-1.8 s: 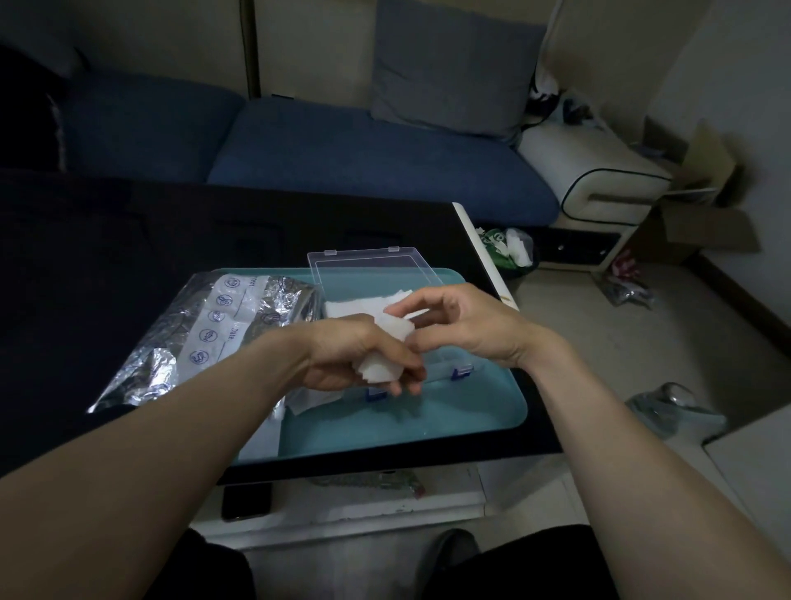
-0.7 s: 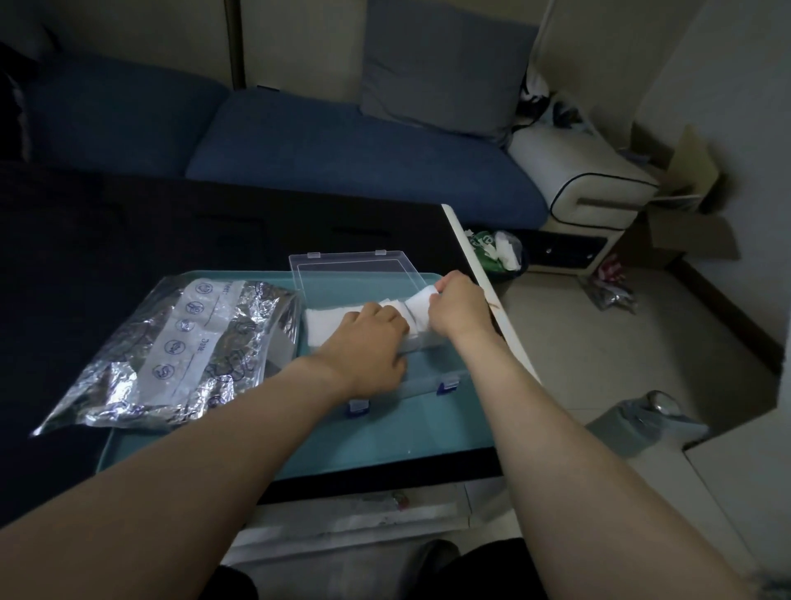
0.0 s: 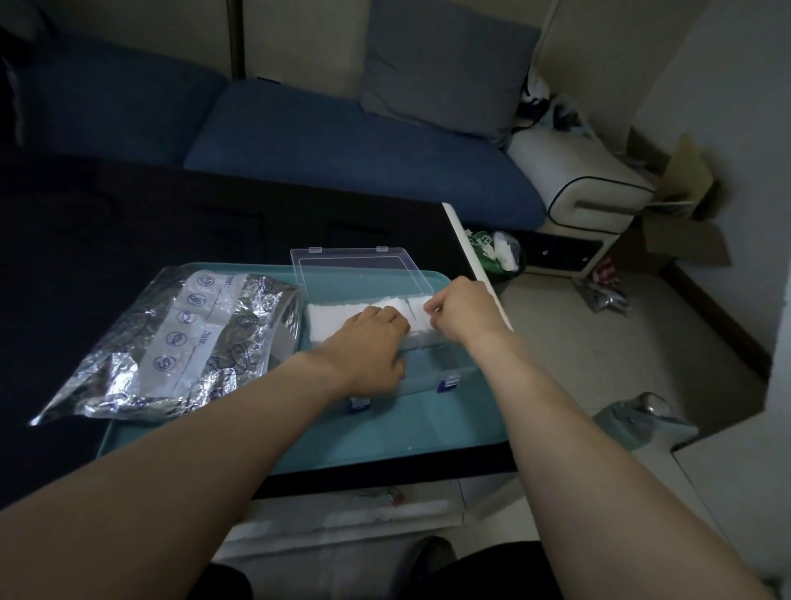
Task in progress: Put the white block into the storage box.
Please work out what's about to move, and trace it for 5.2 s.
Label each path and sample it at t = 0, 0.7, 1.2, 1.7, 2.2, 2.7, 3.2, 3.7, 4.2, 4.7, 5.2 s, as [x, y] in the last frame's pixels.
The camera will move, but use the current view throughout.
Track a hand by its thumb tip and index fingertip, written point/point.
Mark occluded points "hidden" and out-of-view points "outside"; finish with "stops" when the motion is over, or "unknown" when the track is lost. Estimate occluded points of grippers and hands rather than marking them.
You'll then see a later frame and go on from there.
stack of white cotton pads: hidden hidden hidden hidden [228, 352] [270, 319] [319, 292] [343, 261] [315, 283] [345, 297] [274, 337]
silver foil bag: [183, 344] [183, 344] [193, 358] [179, 361] [175, 365] [192, 366] [194, 354] [154, 343] [154, 343] [154, 343] [186, 346]
left hand: [404, 357]/[403, 331] [336, 297]/[320, 272] [235, 314]/[232, 326] [223, 280]/[218, 311] [189, 281]/[192, 309] [225, 277]/[198, 292] [253, 336]/[228, 294] [345, 281]/[336, 271] [302, 270]/[307, 277] [335, 250]/[369, 294] [265, 337]/[257, 337]
right hand: [438, 314]/[430, 314] [438, 273]/[424, 253] [279, 379]/[275, 325] [238, 335]/[260, 360] [235, 356]/[247, 357] [282, 319]/[284, 308] [316, 295]/[314, 293] [343, 262]/[344, 259] [379, 232]/[358, 253] [325, 274]/[337, 268] [280, 369]/[298, 362]

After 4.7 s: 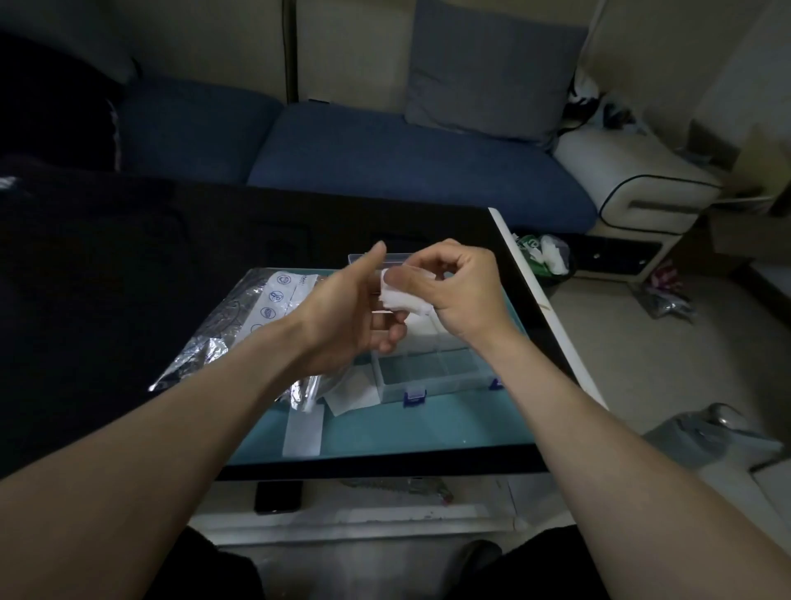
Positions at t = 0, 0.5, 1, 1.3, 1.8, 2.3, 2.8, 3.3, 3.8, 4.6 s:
stack of white cotton pads: [405, 294] [339, 332] [308, 328] [311, 322] [305, 291] [297, 275] [294, 269] [323, 271] [338, 236] [451, 326]
silver foil bag: [247, 332] [270, 336] [241, 321] [239, 323] [238, 320] [251, 331] [275, 350] [286, 350] [293, 337] [293, 337]
single white cotton pad: [352, 390] [352, 390] [353, 393] [326, 392] [316, 412] [333, 370] [321, 349] hidden hidden hidden
single white cotton pad: [303, 432] [303, 432] [303, 432] [303, 432] [302, 436] [313, 371] [318, 352] hidden hidden hidden
loose bunch of white cotton pads: hidden hidden hidden hidden hidden hidden hidden [355, 330] [442, 276] [482, 373]
left hand: [397, 251]/[428, 292] [332, 331]/[324, 332] [292, 327]/[286, 326] [296, 323]/[289, 324] [313, 327]/[266, 278] [301, 295]/[275, 279] [308, 296]/[303, 300] [330, 290]/[302, 278] [397, 243]/[362, 256] [470, 371]/[465, 348]
right hand: [388, 273]/[399, 268] [346, 360]/[362, 354] [361, 399]/[351, 365] [332, 403]/[334, 384] [318, 443]/[298, 407] [321, 398]/[325, 338] [298, 364]/[321, 340] [350, 332]/[361, 320] [455, 282]/[459, 279] [488, 371]/[487, 364]

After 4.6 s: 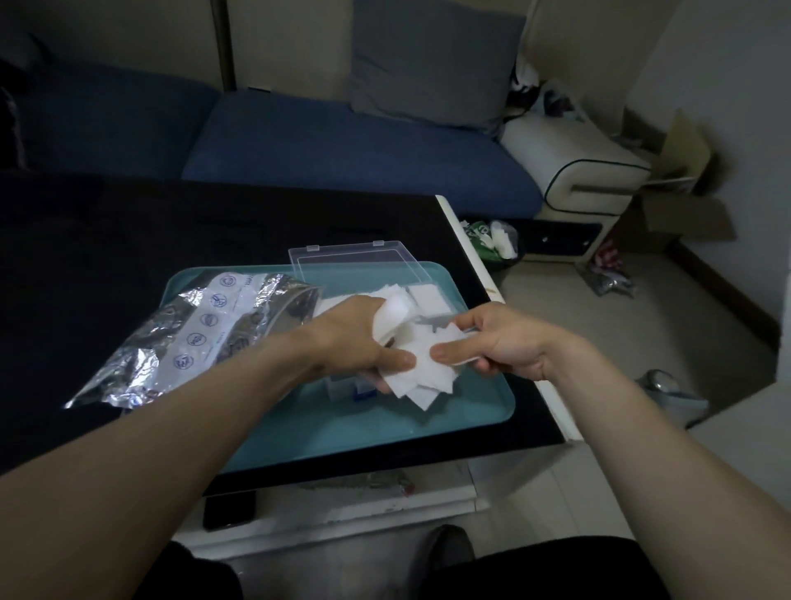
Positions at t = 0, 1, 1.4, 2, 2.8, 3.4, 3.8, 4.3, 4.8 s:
stack of white cotton pads: [391, 317] [399, 298] [393, 314] [343, 271] [388, 328] [376, 322] [392, 341] [379, 329] [345, 301]
loose bunch of white cotton pads: [424, 362] [444, 394] [444, 394] [444, 394] [444, 394] [434, 391] [434, 400] [427, 394] [427, 394]
left hand: [411, 361]/[406, 338] [439, 341]/[428, 334] [434, 292]/[468, 339] [370, 238]/[394, 261] [422, 316]/[430, 320] [396, 346]/[386, 359] [414, 365]/[395, 379] [421, 306]/[426, 349] [378, 291]/[382, 301]
right hand: [432, 360]/[431, 353] [445, 328]/[449, 326] [419, 307]/[428, 296] [405, 261]/[408, 269] [372, 381]/[378, 249] [442, 395]/[447, 358] [458, 406]/[467, 383] [412, 359]/[419, 312] [417, 290]/[423, 288]

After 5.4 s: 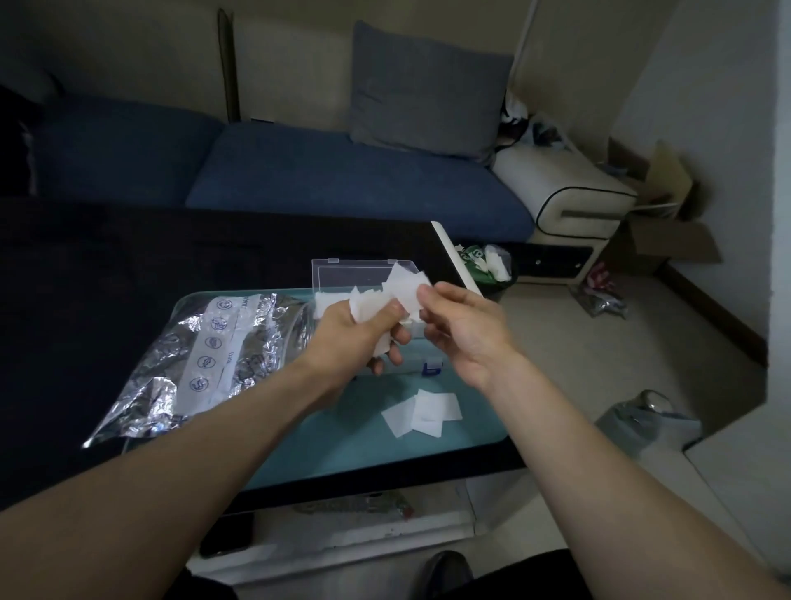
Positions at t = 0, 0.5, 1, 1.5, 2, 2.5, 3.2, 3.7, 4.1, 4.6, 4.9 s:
stack of white cotton pads: [370, 314] [383, 325] [382, 334] [387, 357] [405, 381] [390, 346] [389, 332] [391, 307] [400, 307] [397, 304] [393, 322]
loose bunch of white cotton pads: [421, 413] [421, 413] [421, 413] [421, 413] [425, 415] [448, 377] [435, 334] [430, 290] [434, 288] [430, 296] [454, 297]
left hand: [399, 302]/[405, 317] [419, 321]/[415, 342] [411, 292]/[435, 332] [421, 335]/[430, 333] [414, 422]/[394, 385] [415, 376]/[401, 374] [423, 339]/[415, 346] [431, 305]/[420, 305] [433, 307]/[434, 314] [426, 309]/[425, 312] [415, 287]/[433, 310]
right hand: [414, 293]/[429, 288] [430, 304]/[441, 292] [452, 290]/[457, 269] [382, 393]/[377, 308] [428, 422]/[441, 406] [451, 402]/[456, 369] [447, 332]/[465, 329] [449, 282]/[431, 305] [443, 284]/[425, 308] [431, 288]/[416, 303] [439, 282]/[439, 281]

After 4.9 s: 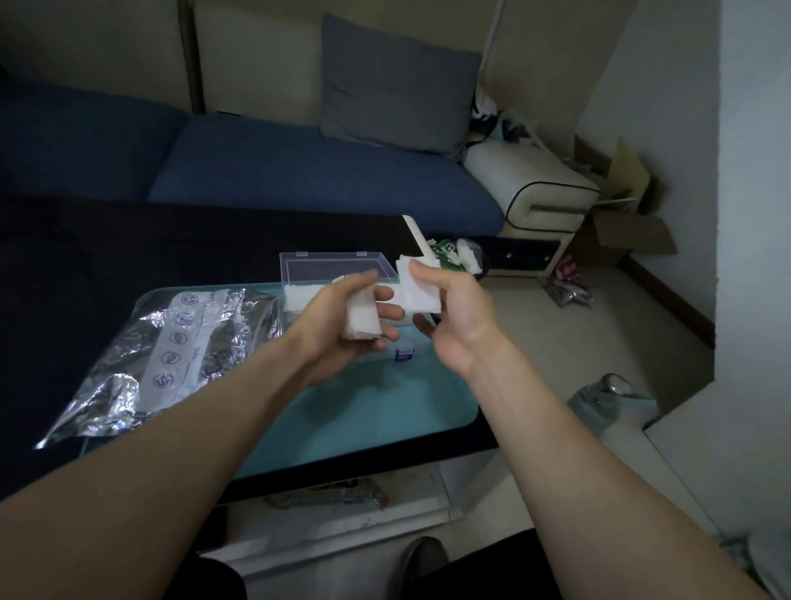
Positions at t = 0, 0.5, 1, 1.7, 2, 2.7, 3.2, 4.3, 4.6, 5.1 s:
stack of white cotton pads: [361, 312] [372, 340] [392, 361] [396, 353] [397, 359] [414, 292] [358, 308] [291, 341] [303, 350] [316, 356]
silver foil bag: [169, 356] [169, 356] [169, 356] [169, 356] [169, 356] [169, 356] [169, 356] [169, 356] [169, 356] [177, 377]
left hand: [381, 277]/[400, 298] [393, 338]/[410, 326] [426, 353]/[435, 338] [429, 361]/[436, 347] [412, 397]/[425, 372] [385, 324]/[378, 289] [312, 291]/[307, 269] [265, 338]/[264, 354] [285, 344]/[281, 366] [218, 354]/[208, 347]
right hand: [405, 271]/[406, 270] [362, 388]/[364, 282] [371, 397]/[380, 336] [382, 398]/[363, 312] [411, 369]/[390, 341] [420, 294]/[424, 280] [358, 306]/[375, 294] [314, 335]/[319, 338] [318, 338]/[333, 330] [322, 328]/[301, 325]

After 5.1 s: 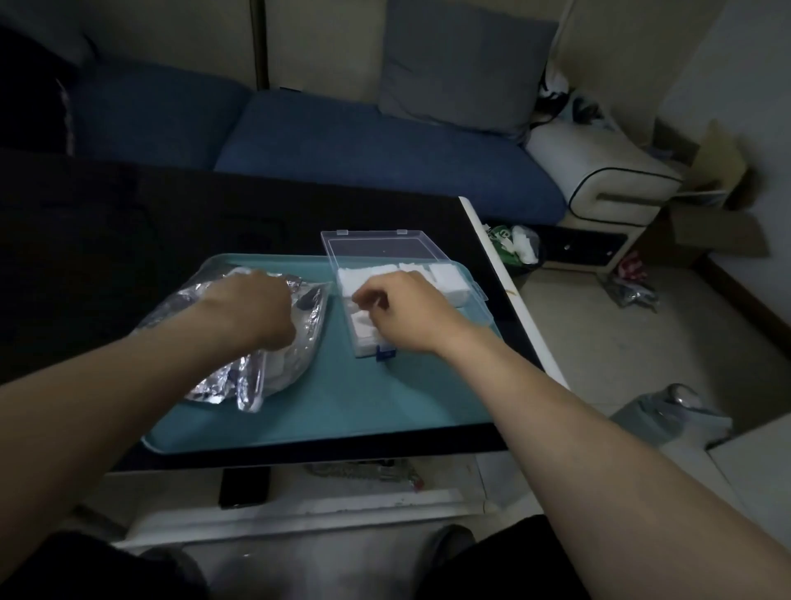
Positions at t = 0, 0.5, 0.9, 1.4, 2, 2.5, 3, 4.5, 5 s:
silver foil bag: [241, 336] [240, 350] [231, 347] [232, 351] [239, 347] [212, 316] stops
bunch of white cotton pads: hidden [300, 346] [286, 350] [301, 343] [320, 335] [391, 267] [415, 265] [426, 283] [414, 286]
left hand: [275, 321]/[266, 313] [283, 299]/[286, 314] [270, 291]/[256, 310] [262, 297]/[252, 305] [295, 320]/[289, 293] [335, 256]/[299, 228] [401, 261]/[412, 265] [419, 268]/[422, 290] [411, 304]/[424, 297]
right hand: [376, 304]/[355, 300] [280, 368]/[293, 308] [273, 377]/[290, 328] [306, 343]/[312, 325] [339, 315]/[319, 299] [394, 280]/[404, 262] [439, 265]/[436, 252] [425, 290]/[443, 283] [397, 299]/[432, 284]

